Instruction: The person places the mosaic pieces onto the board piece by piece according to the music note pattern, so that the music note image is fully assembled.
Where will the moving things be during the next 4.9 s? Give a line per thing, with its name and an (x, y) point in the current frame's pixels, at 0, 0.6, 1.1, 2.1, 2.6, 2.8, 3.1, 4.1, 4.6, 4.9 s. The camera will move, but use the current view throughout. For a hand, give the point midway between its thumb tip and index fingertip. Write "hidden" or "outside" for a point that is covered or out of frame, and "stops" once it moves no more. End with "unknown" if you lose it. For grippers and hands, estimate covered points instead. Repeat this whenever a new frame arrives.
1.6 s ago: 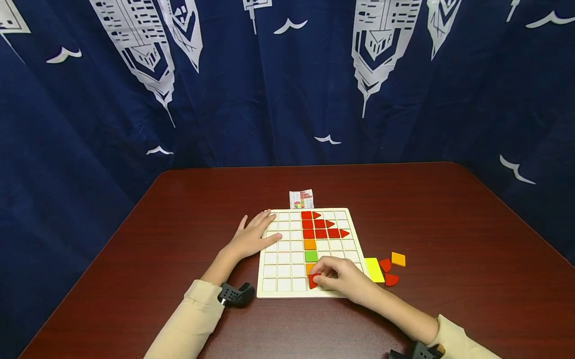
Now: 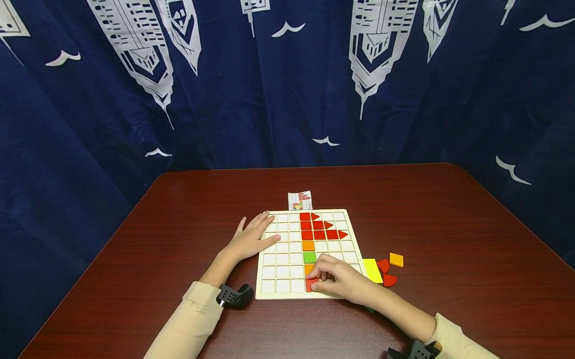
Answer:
yellow square tile: (369, 264) (369, 264) (369, 264) (369, 264) (369, 264) (369, 264) (370, 263) (371, 260) (368, 251) (359, 248)
right hand: (315, 286) (315, 286) (318, 283) (373, 259) (374, 267) (374, 268) (375, 266) (374, 260) (369, 251) (362, 248)

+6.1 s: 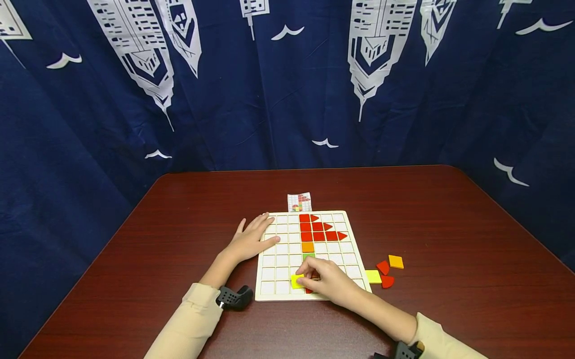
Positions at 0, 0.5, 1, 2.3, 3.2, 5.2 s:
yellow square tile: (373, 276) (373, 276) (373, 276) (373, 276) (373, 276) (374, 261)
right hand: (303, 280) (303, 285) (303, 285) (322, 281) (367, 256) (378, 262)

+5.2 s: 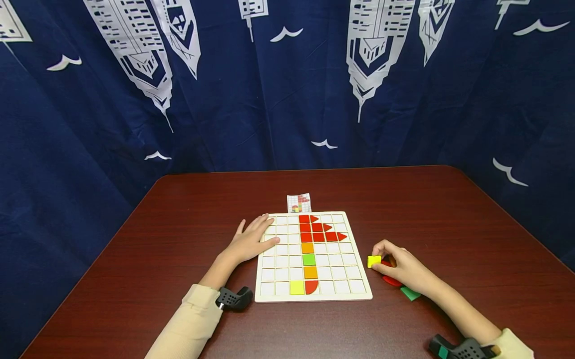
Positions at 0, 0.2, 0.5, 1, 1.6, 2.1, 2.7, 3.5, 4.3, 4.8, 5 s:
yellow square tile: (374, 261) (372, 260) (367, 257) (357, 255) (326, 262) (298, 268) (296, 273) stops
right hand: (378, 262) (375, 260) (369, 257) (359, 255) (329, 263) (304, 266) (303, 270) (303, 274) (307, 274) (317, 274) (323, 273)

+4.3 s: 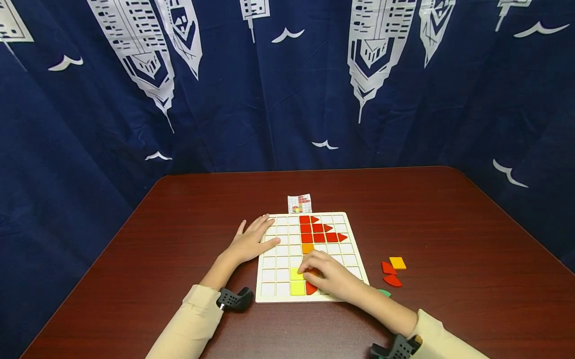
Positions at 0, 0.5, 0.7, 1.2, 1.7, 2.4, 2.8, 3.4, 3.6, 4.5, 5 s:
red quarter-circle tile: (388, 268) (388, 268) (388, 268) hidden hidden (387, 266) (386, 262) (385, 262) (386, 261) (373, 254) (348, 253)
right hand: (308, 275) (317, 274) (323, 273) (351, 267) (379, 261) (386, 265) (388, 263) (389, 264) (391, 263) (376, 255) (350, 256)

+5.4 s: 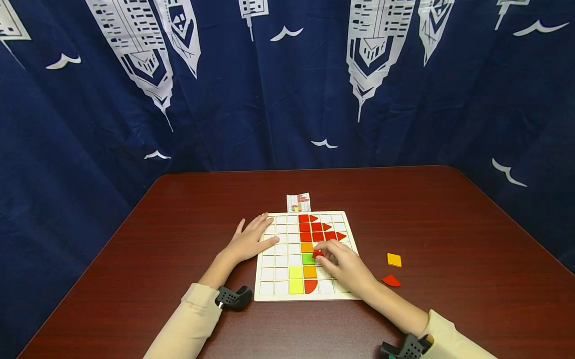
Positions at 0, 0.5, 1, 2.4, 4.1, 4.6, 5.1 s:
red quarter-circle tile: (318, 254) (297, 255) (294, 258) stops
right hand: (321, 256) (299, 255) (295, 255) (307, 266) (387, 266) (394, 278) (397, 279)

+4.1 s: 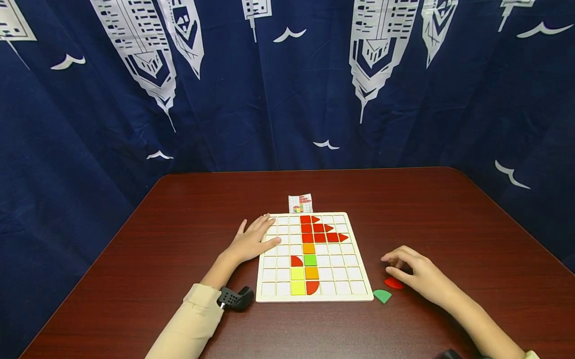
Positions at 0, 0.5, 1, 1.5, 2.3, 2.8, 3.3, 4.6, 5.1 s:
red quarter-circle tile: (394, 283) (393, 280) (394, 278) (395, 277) (395, 272) (389, 270) (380, 266) (320, 250) (289, 255)
right hand: (389, 267) (397, 280) (400, 280) (401, 280) (393, 274) (388, 272) (378, 267) (325, 251) (295, 255)

